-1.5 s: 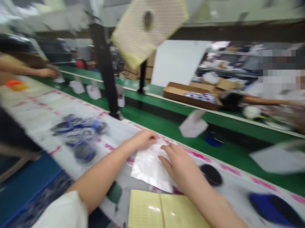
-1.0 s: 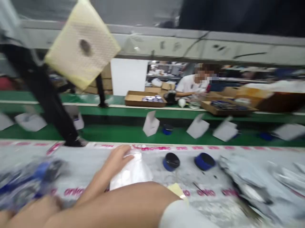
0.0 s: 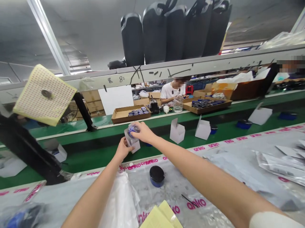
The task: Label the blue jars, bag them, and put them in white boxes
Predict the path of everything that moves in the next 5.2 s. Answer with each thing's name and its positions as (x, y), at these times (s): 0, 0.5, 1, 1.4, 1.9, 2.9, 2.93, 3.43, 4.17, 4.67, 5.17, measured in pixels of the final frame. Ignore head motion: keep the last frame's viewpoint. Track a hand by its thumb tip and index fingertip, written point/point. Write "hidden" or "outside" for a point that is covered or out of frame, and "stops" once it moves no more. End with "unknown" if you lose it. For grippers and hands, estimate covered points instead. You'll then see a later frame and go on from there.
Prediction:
blue jar in clear bag: (133, 131) (125, 144) (125, 144) (125, 144) (124, 144) (119, 144) (119, 144) (117, 142) (115, 147) (112, 146) (108, 146)
small white box: (133, 141) (127, 146) (124, 139) (126, 139) (125, 145) (124, 145) (123, 145) (121, 146) (117, 147) stops
blue jar with black lid: (191, 167) (191, 167) (191, 167) (191, 167) (191, 167) (202, 152) (203, 152) (227, 160) (196, 157) (193, 159) (194, 156)
left hand: (137, 147)/(130, 136) (129, 155)/(126, 143) (126, 154)/(124, 143) (127, 153)/(124, 144) (124, 138)/(122, 138) (120, 143)/(119, 141) (120, 143)/(119, 141) (120, 143)/(118, 141) (117, 147)/(115, 144) (116, 148)/(115, 145) (108, 148)/(112, 145)
right hand: (132, 134)/(131, 127) (126, 149)/(124, 143) (122, 153)/(122, 146) (123, 151)/(122, 147) (149, 145)/(141, 138) (205, 142)/(194, 149) (205, 142)/(195, 148) (241, 153)/(209, 153) (193, 153)/(195, 154) (191, 154)/(192, 154) (195, 153)/(191, 150)

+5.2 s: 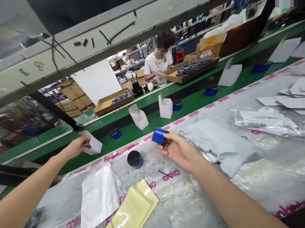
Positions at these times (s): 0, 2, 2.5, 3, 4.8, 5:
blue jar in clear bag: (87, 145) (107, 143) (106, 143) (105, 140) (83, 146) (76, 150)
small white box: (92, 144) (106, 141) (107, 139) (106, 139) (83, 146) (78, 149)
blue jar with black lid: (161, 137) (139, 153) hidden hidden hidden (159, 142)
left hand: (86, 147)/(90, 142) (97, 154)/(87, 145) (97, 156)/(88, 146) (97, 155)/(86, 147) (88, 149)/(76, 148) (84, 149)/(60, 145)
right hand: (161, 133)/(160, 131) (129, 145)/(128, 135) (84, 154)/(87, 147) (80, 154)/(81, 144) (124, 142)/(123, 134) (157, 150)/(155, 131)

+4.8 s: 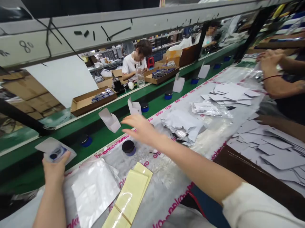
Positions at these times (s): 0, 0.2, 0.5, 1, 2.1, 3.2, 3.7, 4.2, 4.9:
blue jar in clear bag: (56, 153) (48, 159) stops
small white box: (57, 153) (50, 158) stops
blue jar with black lid: hidden (149, 129) (149, 128) (151, 131) (127, 143) (156, 137) stops
blue jar with black lid: (129, 148) (129, 148) (129, 148) (129, 148) (129, 148) (129, 148) (132, 147) (128, 149) (121, 154)
blue jar with black lid: (86, 140) (86, 140) (86, 140) (77, 140) (61, 155) (71, 150) (117, 152) (119, 155) (119, 155)
left hand: (73, 150)/(55, 152) (68, 150)/(31, 151) (70, 141)/(51, 135) (89, 139)/(68, 134) (120, 146)/(122, 137) (73, 144)/(67, 143) (123, 161)/(117, 146) outside outside
right hand: (122, 131)/(119, 125) (147, 136)/(144, 122) (150, 132)/(142, 117) (156, 142)/(146, 118) (123, 149)/(124, 131) (153, 138)/(150, 126) (131, 149)/(125, 139) (107, 187)/(99, 181) outside

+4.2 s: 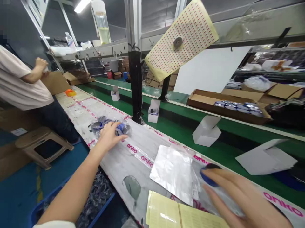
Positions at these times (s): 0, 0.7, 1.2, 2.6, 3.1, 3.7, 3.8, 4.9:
small white box: (206, 132) (206, 132) (206, 132) (206, 132) (185, 124) (188, 122) (185, 120) (183, 117)
blue jar in clear bag: (122, 129) (125, 125) (149, 131) (156, 147) (203, 112) (181, 122) (178, 122) (184, 117)
left hand: (125, 134)/(122, 126) (120, 135)/(118, 136) (152, 144)/(147, 122) (158, 137)/(156, 125) (194, 131)/(189, 118) (186, 124)/(185, 121) (184, 128)/(183, 121) (151, 109)/(149, 106)
right hand: (208, 190)/(203, 175) (124, 124)/(126, 125) (160, 119)/(154, 127) (153, 156)/(152, 146) (196, 119)/(201, 109) (186, 131)/(179, 128) (184, 131)/(179, 129) unknown

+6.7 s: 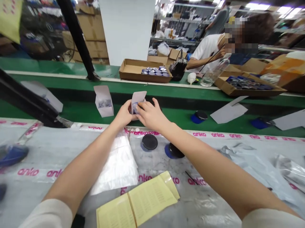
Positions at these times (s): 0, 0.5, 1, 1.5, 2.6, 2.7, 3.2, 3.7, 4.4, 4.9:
small white box: (138, 104) (135, 108) (134, 112) stops
blue jar with black lid: (165, 118) (165, 118) (165, 118) (165, 118) (165, 118) (165, 118) (165, 118) (144, 108) (152, 170) (150, 171)
blue jar in clear bag: (136, 108) (135, 109) (135, 115) stops
yellow label sheets: (137, 203) (137, 203) (132, 208) (136, 205) (137, 211) (136, 211) (143, 214) (138, 212) stops
right hand: (138, 114)/(134, 107) (148, 124)/(138, 114) (160, 196)/(160, 186) (174, 202)/(177, 197) (176, 208)/(173, 206) (176, 208)/(173, 207) (188, 192)/(189, 199) (190, 189)/(189, 195) (181, 192)/(181, 194) (167, 176)/(169, 178)

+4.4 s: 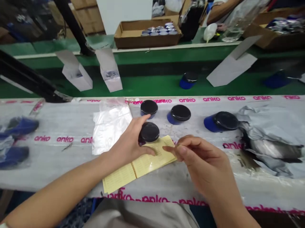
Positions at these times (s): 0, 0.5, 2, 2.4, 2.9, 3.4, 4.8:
blue jar with black lid: (149, 133) (148, 134) (147, 139) (147, 139) (146, 132) (142, 134) (148, 138)
left hand: (156, 151)/(151, 115) (152, 142)/(149, 122) (148, 146)/(153, 129) (147, 144)/(153, 130) (152, 152)/(147, 124) (157, 159)/(142, 121) (150, 149)/(149, 130)
right hand: (176, 146)/(177, 149) (162, 132)/(163, 135) (153, 147)/(153, 149) (152, 146)/(152, 149) (164, 141)/(166, 142) (165, 139)/(165, 146) (152, 142)/(151, 143)

